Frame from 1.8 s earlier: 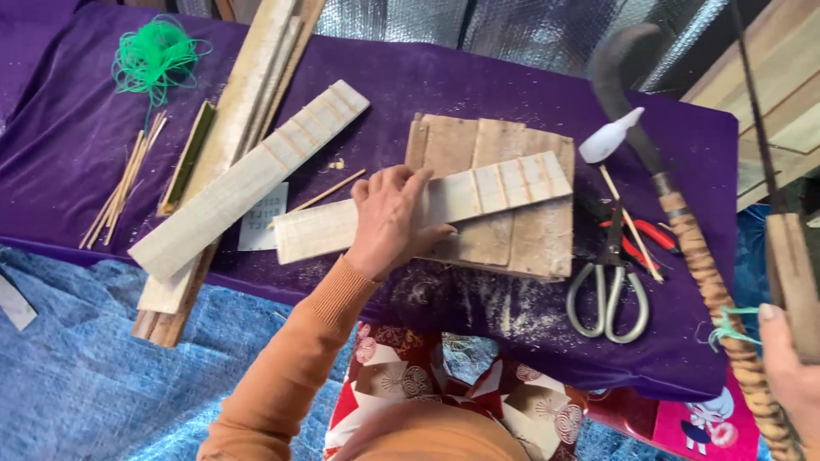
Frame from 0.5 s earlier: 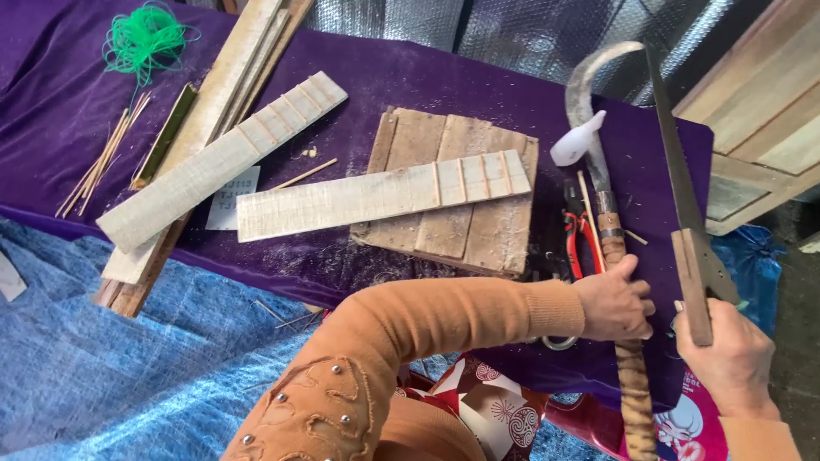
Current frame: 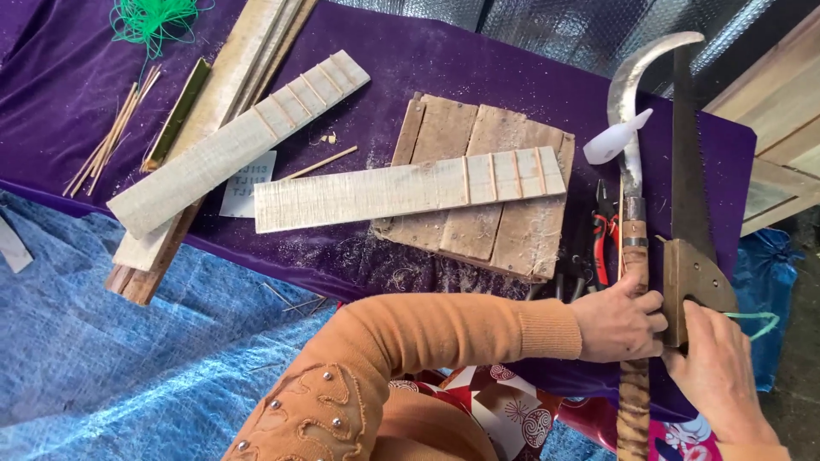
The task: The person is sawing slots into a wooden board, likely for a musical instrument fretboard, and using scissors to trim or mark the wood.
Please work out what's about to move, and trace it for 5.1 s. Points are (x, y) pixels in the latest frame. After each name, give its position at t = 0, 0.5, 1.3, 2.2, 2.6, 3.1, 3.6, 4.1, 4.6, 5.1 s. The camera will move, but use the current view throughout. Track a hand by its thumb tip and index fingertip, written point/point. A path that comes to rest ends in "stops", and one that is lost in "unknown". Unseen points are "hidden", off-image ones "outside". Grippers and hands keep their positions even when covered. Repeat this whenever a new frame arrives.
sickle with wrapped handle: (633, 230) (651, 238) (639, 235) stops
large metal scissors: (568, 284) (568, 284) (555, 281) (494, 331) (408, 282) (409, 260) (412, 270) (400, 270) (408, 280) (428, 275)
left hand: (640, 343)/(645, 342) (646, 342)/(677, 319) (417, 269)/(421, 249) (422, 222)/(409, 166) (418, 220)/(407, 167) stops
right hand: (670, 357)/(691, 304) (694, 328)/(686, 297) (561, 308)/(589, 283) (539, 340)/(516, 337) (479, 333)/(471, 297) (489, 328)/(482, 298) (486, 333)/(488, 300) (480, 319)/(478, 289) (476, 341)/(483, 298) (489, 345)/(494, 304)

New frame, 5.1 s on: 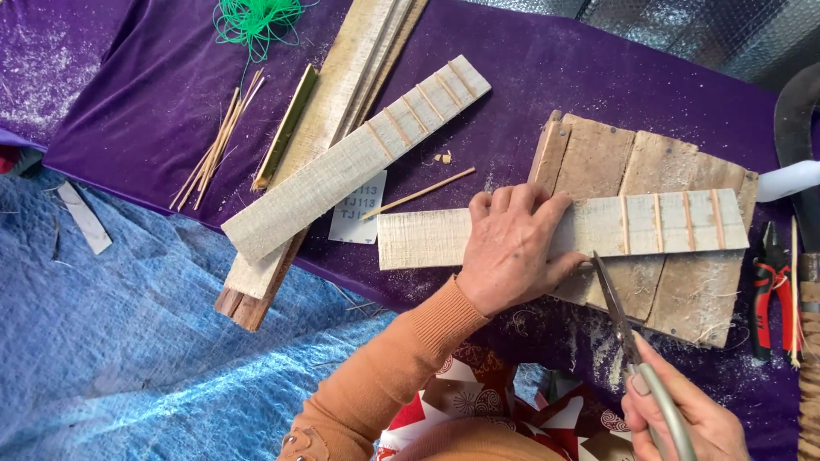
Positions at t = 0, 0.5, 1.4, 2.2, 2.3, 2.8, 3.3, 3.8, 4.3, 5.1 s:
large metal scissors: (635, 356) (637, 352) (640, 334) (636, 308) (626, 285) (624, 290) (616, 355) (626, 372) (625, 374) (625, 392)
wooden fretboard with four frets: (565, 230) (562, 229) (565, 224) (565, 225) (564, 224) (572, 228) (571, 230) (571, 234) (571, 235) (569, 271)
left hand: (580, 257)/(566, 199) (580, 259)/(565, 197) (580, 254)/(567, 194) (581, 256)/(566, 197) (580, 257)/(564, 195) (585, 260)/(573, 195) (580, 260)/(569, 195) (579, 265)/(565, 196) (564, 268)/(564, 204) (573, 257)/(580, 233)
right hand: (641, 402)/(637, 349) (645, 402)/(643, 346) (653, 381)/(647, 328) (649, 343)/(631, 294) (640, 318)/(627, 267) (633, 325)/(623, 283) (623, 407)/(620, 347) (645, 399)/(610, 358) (634, 407)/(605, 364) (666, 416)/(617, 348)

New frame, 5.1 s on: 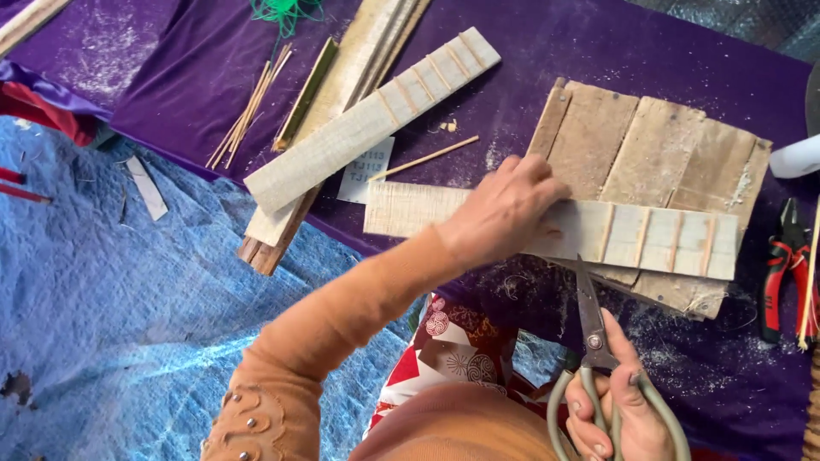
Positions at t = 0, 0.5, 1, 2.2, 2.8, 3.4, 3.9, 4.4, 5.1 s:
large metal scissors: (597, 348) (583, 340) (582, 338) (565, 329) (584, 341) (585, 336) (570, 330) (571, 327) (589, 341)
wooden fretboard with four frets: (551, 228) (547, 221) (545, 216) stops
left hand: (558, 216)/(566, 192) (545, 266)/(556, 188) (550, 252)/(554, 183) (549, 253)/(555, 183) (545, 255)/(553, 186) (550, 254)/(553, 183) (547, 253)/(553, 182) (545, 249)/(552, 180) (541, 248)/(550, 182)
right hand: (630, 369)/(599, 310) (617, 354)/(590, 305) (614, 347)/(586, 305) (572, 343)/(575, 299) (613, 349)/(577, 307) (624, 337)/(583, 303) (606, 340)/(579, 296) (603, 339)/(577, 294) (620, 358)/(592, 318)

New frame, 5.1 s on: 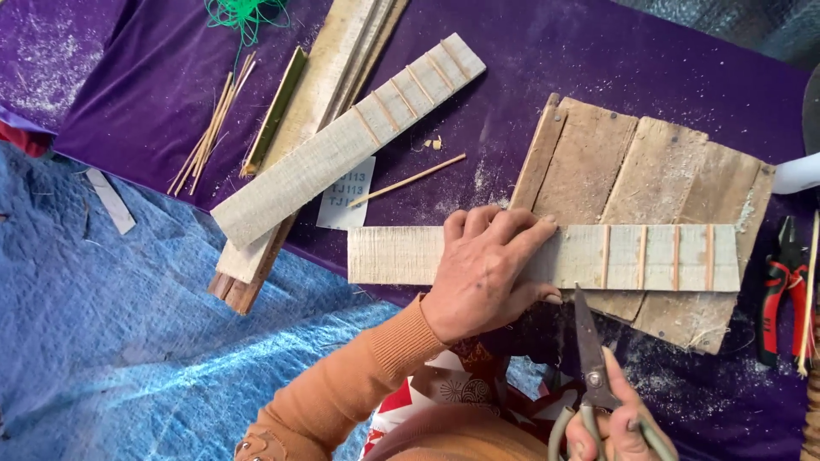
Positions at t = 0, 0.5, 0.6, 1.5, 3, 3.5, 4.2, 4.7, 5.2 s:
large metal scissors: (594, 383) (587, 380) (585, 380) (575, 374) (587, 377) (580, 373) stops
right hand: (630, 409)/(596, 353) (626, 400)/(582, 347) (623, 398)/(583, 347) (579, 404)/(575, 343) (590, 410)/(589, 351) (603, 393)/(577, 337) (619, 395)/(578, 333) (584, 393)/(576, 336) (581, 415)/(580, 344)

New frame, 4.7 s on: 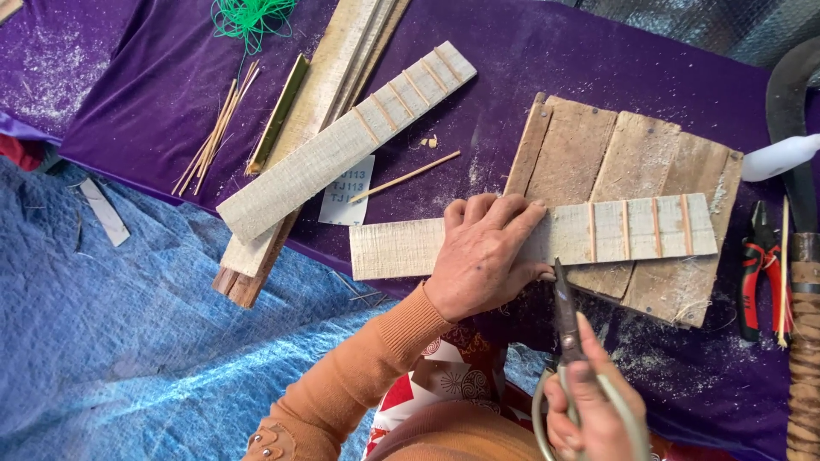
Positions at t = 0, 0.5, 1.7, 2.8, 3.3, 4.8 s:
large metal scissors: (570, 346) (575, 346) (584, 350) (580, 337) (580, 330) (616, 354)
left hand: (550, 278)/(544, 206) (554, 272)/(545, 204) (545, 262)/(542, 197) (544, 269)/(539, 198) stops
right hand: (582, 362)/(571, 314) (580, 382)/(576, 320) (569, 380)/(587, 327) (563, 365)/(584, 312) (561, 355)/(583, 300) (609, 398)/(624, 327)

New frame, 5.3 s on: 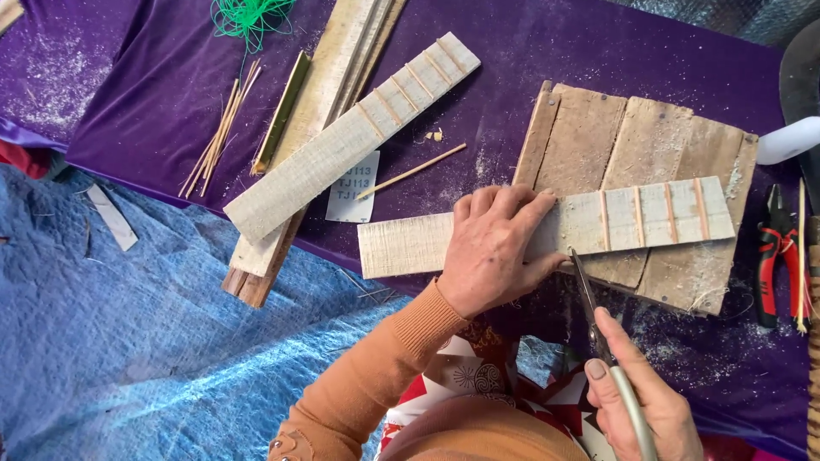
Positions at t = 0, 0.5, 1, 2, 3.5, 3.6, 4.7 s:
large metal scissors: (602, 346) (607, 342) (608, 333) (596, 332) (597, 320) (598, 299) (597, 299)
right hand: (592, 380)/(599, 320) (602, 381)/(606, 322) (602, 365)/(604, 307) (590, 358)/(593, 301) (587, 352)/(595, 296) (588, 330)/(595, 272) (590, 324)/(598, 265)

